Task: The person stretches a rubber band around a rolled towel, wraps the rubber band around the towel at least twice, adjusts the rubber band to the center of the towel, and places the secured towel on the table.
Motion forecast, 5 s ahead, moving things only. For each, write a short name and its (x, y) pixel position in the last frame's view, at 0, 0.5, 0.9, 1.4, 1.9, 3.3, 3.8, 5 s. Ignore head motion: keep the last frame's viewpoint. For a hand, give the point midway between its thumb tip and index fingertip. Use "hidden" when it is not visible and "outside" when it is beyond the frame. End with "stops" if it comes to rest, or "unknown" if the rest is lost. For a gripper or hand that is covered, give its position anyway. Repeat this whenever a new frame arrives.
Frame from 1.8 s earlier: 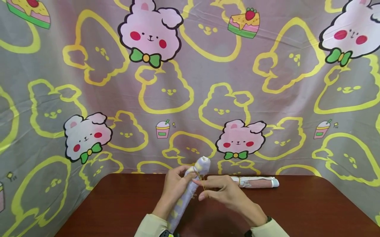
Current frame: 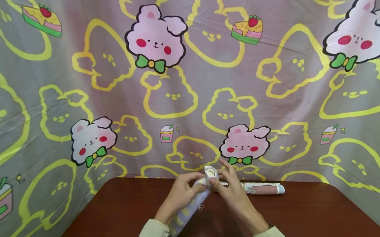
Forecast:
purple and yellow striped rolled towel: (192, 203) (191, 203) (190, 204) (183, 203) (184, 205) (195, 199) (196, 197) (211, 205)
yellow rubber band: (209, 180) (207, 187) (212, 187) (214, 189) (217, 194) (212, 179) (206, 173) (208, 178)
left hand: (208, 183) (206, 190) (209, 188) (212, 193) (214, 195) (211, 178) (203, 168) (208, 177)
right hand: (209, 179) (205, 189) (209, 185) (210, 190) (208, 194) (219, 171) (216, 176) (211, 181)

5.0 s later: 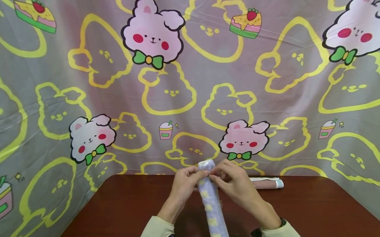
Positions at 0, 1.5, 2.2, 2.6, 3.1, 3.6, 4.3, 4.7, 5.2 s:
yellow rubber band: (207, 174) (204, 178) (207, 179) (204, 178) (203, 181) (205, 182) (201, 184) (198, 182) (203, 177)
left hand: (208, 173) (202, 175) (208, 171) (204, 171) (203, 172) (205, 170) (202, 171) (197, 168) (202, 169)
right hand: (210, 177) (211, 192) (212, 183) (207, 182) (203, 193) (207, 189) (208, 190) (199, 190) (204, 186)

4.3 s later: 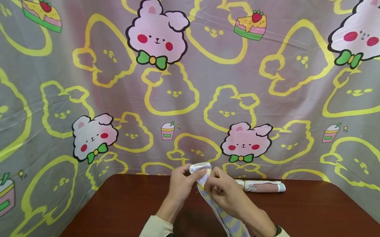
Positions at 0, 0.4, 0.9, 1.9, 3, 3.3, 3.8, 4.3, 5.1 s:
purple and yellow striped rolled towel: (217, 204) (213, 203) (209, 200) (212, 201) (203, 198) (207, 197) (204, 195) (203, 196) (207, 195)
yellow rubber band: (203, 186) (200, 184) (204, 179) (202, 183) (205, 176) (202, 180) (206, 176) (203, 178) (203, 178)
right hand: (210, 191) (201, 192) (206, 187) (205, 186) (206, 184) (204, 186) (209, 182) (204, 187) (208, 182)

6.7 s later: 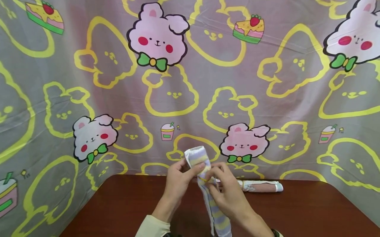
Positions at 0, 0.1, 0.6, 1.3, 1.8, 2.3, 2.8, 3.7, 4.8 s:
purple and yellow striped rolled towel: (210, 192) (210, 192) (206, 195) (206, 194) (206, 193) (206, 192) (205, 194) (196, 193) (199, 192)
yellow rubber band: (205, 180) (207, 177) (205, 180) (205, 178) (200, 184) (203, 180) (198, 185) (197, 184) (202, 182)
left hand: (202, 165) (203, 166) (203, 167) (205, 171) (200, 170) (202, 171) (198, 170) stops
right hand: (206, 184) (209, 182) (203, 185) (207, 185) (199, 190) (207, 186) (201, 192) (196, 194) (199, 191)

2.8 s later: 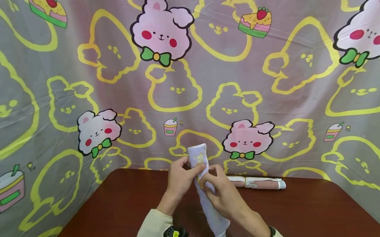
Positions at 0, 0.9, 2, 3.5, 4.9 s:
purple and yellow striped rolled towel: (207, 190) (199, 189) (202, 188) (205, 183) (209, 182)
yellow rubber band: (201, 182) (199, 180) (204, 178) (203, 181) (208, 179)
right hand: (203, 188) (198, 190) (201, 187) (205, 187) (209, 182)

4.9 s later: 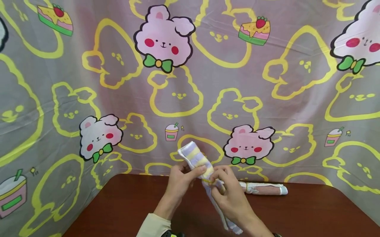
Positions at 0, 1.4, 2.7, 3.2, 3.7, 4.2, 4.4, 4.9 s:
yellow rubber band: (210, 183) (214, 180) (205, 185) (210, 181) (208, 182) (203, 188) (202, 189) (207, 180)
right hand: (211, 187) (215, 187) (208, 189) (212, 185) (206, 189) (203, 189) (204, 189) (208, 184)

